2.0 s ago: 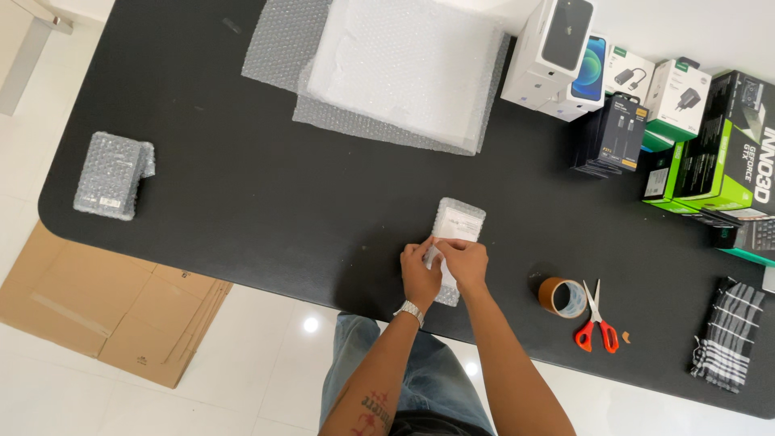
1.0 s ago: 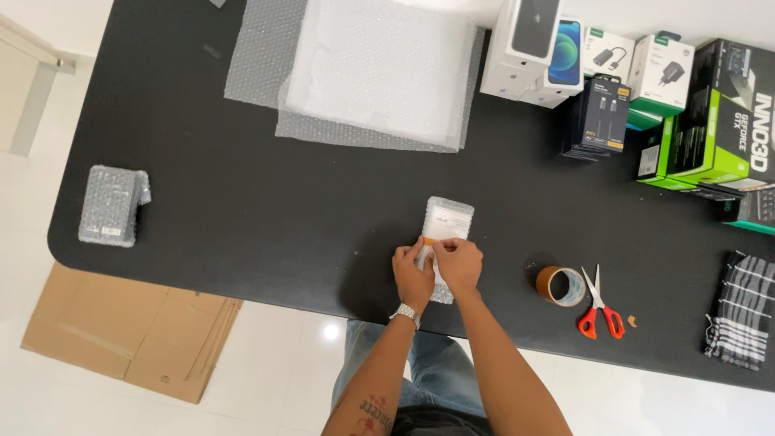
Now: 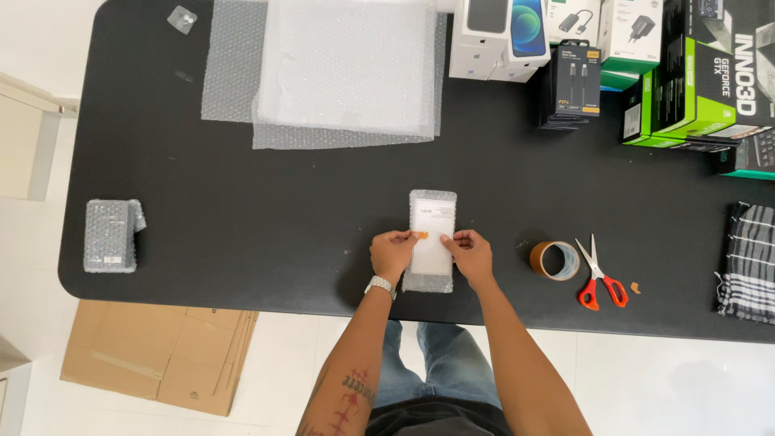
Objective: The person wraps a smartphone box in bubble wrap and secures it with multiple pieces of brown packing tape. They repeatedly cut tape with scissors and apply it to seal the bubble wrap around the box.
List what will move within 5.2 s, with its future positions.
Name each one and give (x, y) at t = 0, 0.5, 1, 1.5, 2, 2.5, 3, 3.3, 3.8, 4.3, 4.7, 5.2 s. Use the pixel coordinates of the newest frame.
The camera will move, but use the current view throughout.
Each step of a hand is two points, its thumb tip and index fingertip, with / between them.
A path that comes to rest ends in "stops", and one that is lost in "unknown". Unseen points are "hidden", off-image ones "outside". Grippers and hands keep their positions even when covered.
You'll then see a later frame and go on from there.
bubble-wrapped white smartphone box: (430, 241) (431, 249) (435, 248) (435, 235) (445, 250) (447, 253) (446, 254) (447, 254) (453, 246) (451, 247) stops
left hand: (418, 236)/(411, 234) (415, 255)/(411, 251) (426, 264)/(429, 236) (440, 265)/(420, 240) (431, 253)/(420, 250) (442, 213)/(430, 211) (444, 213)/(434, 209) (442, 217)/(436, 213) (444, 232)/(441, 227) (443, 227)/(443, 218) (446, 221)/(455, 210) (450, 238)/(456, 219)
right hand: (441, 235)/(454, 239) (446, 235)/(451, 229) (459, 249)/(461, 235) (483, 267)/(493, 267) (462, 254)/(466, 244) (465, 218)/(474, 216) (462, 217)/(470, 217) (464, 219)/(467, 216) (467, 236)/(469, 231) (467, 229)/(474, 228) (463, 224)/(463, 213) (464, 236)/(462, 220)

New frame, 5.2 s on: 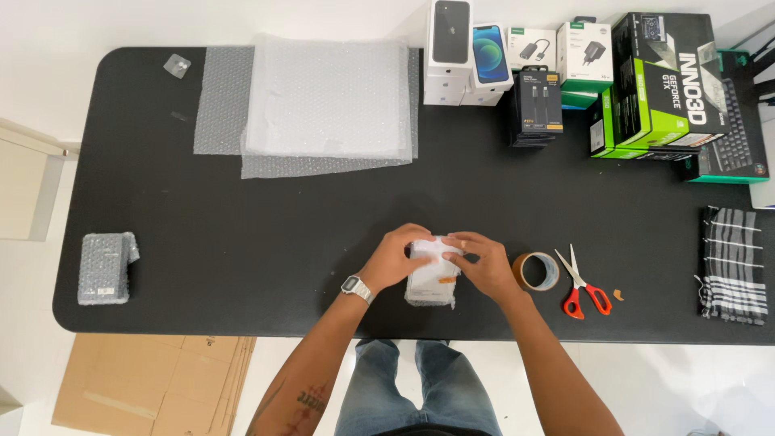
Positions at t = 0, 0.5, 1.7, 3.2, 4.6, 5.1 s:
brown packing tape roll: (535, 271) (535, 271) (541, 273) (626, 288) (648, 271) (643, 273)
left hand: (431, 257)/(435, 238) (425, 239)/(426, 229) (531, 293)/(539, 291) (599, 301)/(607, 296) (630, 302)/(635, 272) (635, 313)/(636, 290)
right hand: (444, 255)/(441, 239) (438, 238)/(436, 225) (554, 308)/(560, 295) (623, 278)/(629, 270) (622, 296)/(639, 270) (632, 298)/(653, 289)

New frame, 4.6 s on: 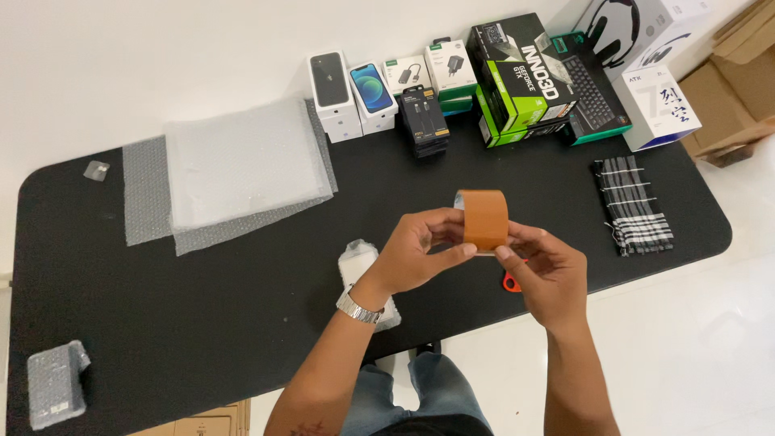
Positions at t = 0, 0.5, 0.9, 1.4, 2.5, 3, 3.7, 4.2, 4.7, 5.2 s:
brown packing tape roll: (482, 220) (476, 223) (469, 228) (469, 228) (468, 226) (462, 220) (461, 227) (466, 228) (469, 222) (472, 230)
left hand: (478, 249)/(483, 225) (486, 258)/(487, 239) (482, 258)/(482, 245) (471, 254)/(472, 237) (479, 262)/(481, 237) (475, 252)/(476, 236) (483, 262)/(481, 240) (485, 253)/(476, 234) (487, 253)/(482, 235) (478, 252)/(469, 202)
right hand: (496, 249)/(503, 224) (501, 249)/(512, 235) (501, 245)/(505, 244) (495, 242)/(500, 244) (502, 242)/(509, 242) (502, 237)/(513, 232) (502, 237)/(501, 238) (500, 240)/(501, 238) (498, 235)/(504, 236) (499, 237)/(500, 241)

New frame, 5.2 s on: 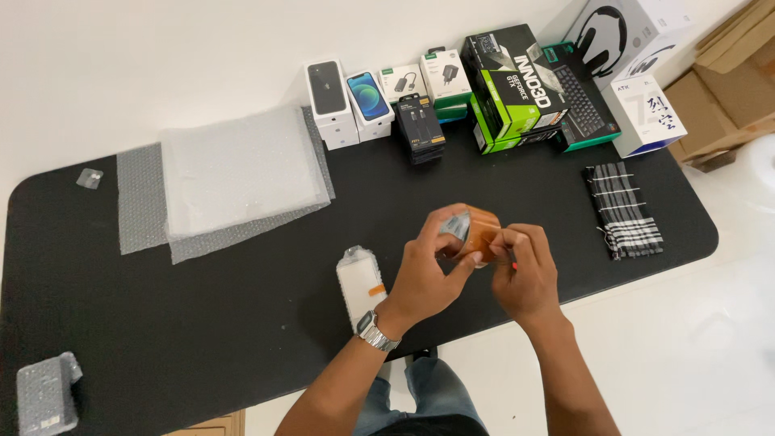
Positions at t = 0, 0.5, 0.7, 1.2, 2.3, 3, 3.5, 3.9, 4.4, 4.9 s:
brown packing tape roll: (470, 235) (463, 230) (465, 236) (471, 257) (470, 276) (475, 291) (476, 298) (477, 309) (490, 303) (481, 297)
left hand: (476, 256)/(467, 207) (478, 255)/(487, 217) (477, 258)/(480, 218) (488, 288)/(480, 232) (485, 296)/(470, 240) (487, 319)/(486, 252) (489, 325)/(486, 262) (484, 348)/(491, 273) (495, 340)/(503, 257) (490, 339)/(495, 255)
right hand: (495, 241)/(497, 245) (480, 237)/(486, 231) (481, 235)/(486, 239) (490, 235)/(491, 242) (485, 244)/(484, 242) (485, 246)/(480, 245) (495, 250)/(492, 234) (510, 286)/(520, 271) (511, 288)/(525, 273) (502, 295)/(514, 298)

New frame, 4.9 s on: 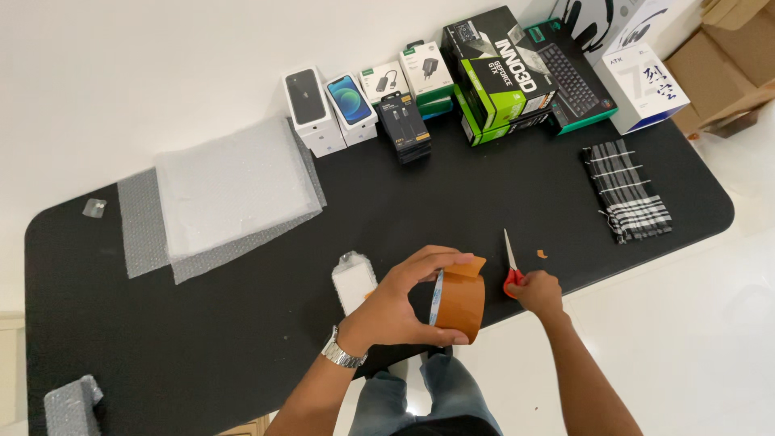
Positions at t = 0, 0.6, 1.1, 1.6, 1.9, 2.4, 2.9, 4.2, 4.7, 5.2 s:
brown packing tape roll: (458, 304) (440, 297) (445, 298) (443, 300) (445, 301) (444, 300) (435, 297) (456, 254) (457, 257) (458, 261)
red-handled scissors: (513, 270) (541, 299) (518, 287) (515, 283) (513, 281) (513, 281) (528, 276) (499, 263) stops
short strip of brown tape: hidden hidden hidden hidden hidden (461, 252) (450, 247) (389, 232) (348, 255) (351, 254)
left hand: (467, 348)/(471, 259) (448, 327)/(457, 254) (451, 326)/(462, 251) (451, 327)/(463, 253) (451, 328)/(464, 255) (452, 327)/(465, 251) (446, 324)/(456, 244) (392, 254)/(390, 224) (337, 263)/(342, 242) (337, 254)/(326, 235)
right hand: (506, 290)/(519, 291) (552, 339)/(541, 311) (528, 322)/(542, 307) (526, 318)/(537, 302) (522, 317)/(540, 303) (524, 315)/(546, 304) (536, 307)/(540, 301) (451, 270)/(457, 262) (408, 261)/(415, 250) (355, 252)/(357, 251)

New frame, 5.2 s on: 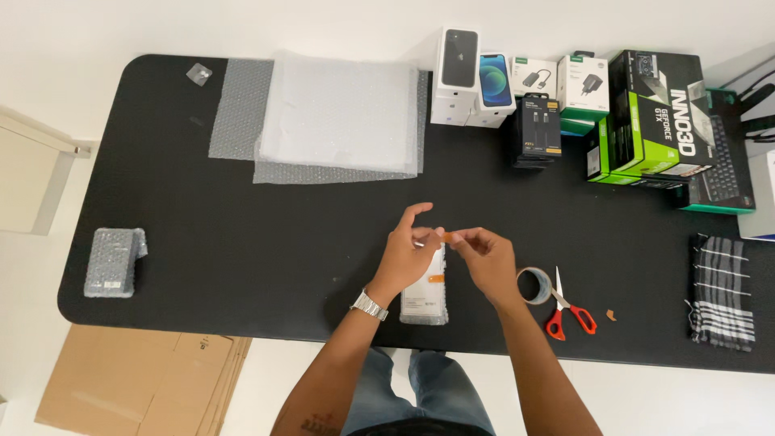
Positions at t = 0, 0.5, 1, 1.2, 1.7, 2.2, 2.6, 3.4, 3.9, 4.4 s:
bubble-wrapped white smartphone box: (424, 280) (424, 278) (432, 254) (446, 250) (467, 248) (467, 245) (464, 246) (459, 248) (453, 259) (460, 274)
short strip of brown tape: (447, 237) (460, 252) (484, 235) (507, 229) (548, 209) (535, 194) (522, 192) (512, 189) (501, 198) (508, 207)
left hand: (440, 232)/(432, 208) (417, 268)/(403, 252) (424, 253)/(406, 225) (429, 258)/(414, 226) (449, 265)/(450, 229) (453, 255)/(450, 215) (463, 257)/(446, 211) (449, 219)/(436, 192) (442, 227)/(436, 195) (448, 227)/(452, 210)
right hand: (450, 236)/(450, 236) (442, 268)/(463, 255) (459, 257)/(491, 236) (480, 257)/(518, 232) (496, 254)/(561, 212) (481, 230)/(550, 197) (474, 225)/(539, 196) (471, 230)/(519, 192) (472, 232)/(503, 199) (475, 233)/(515, 204)

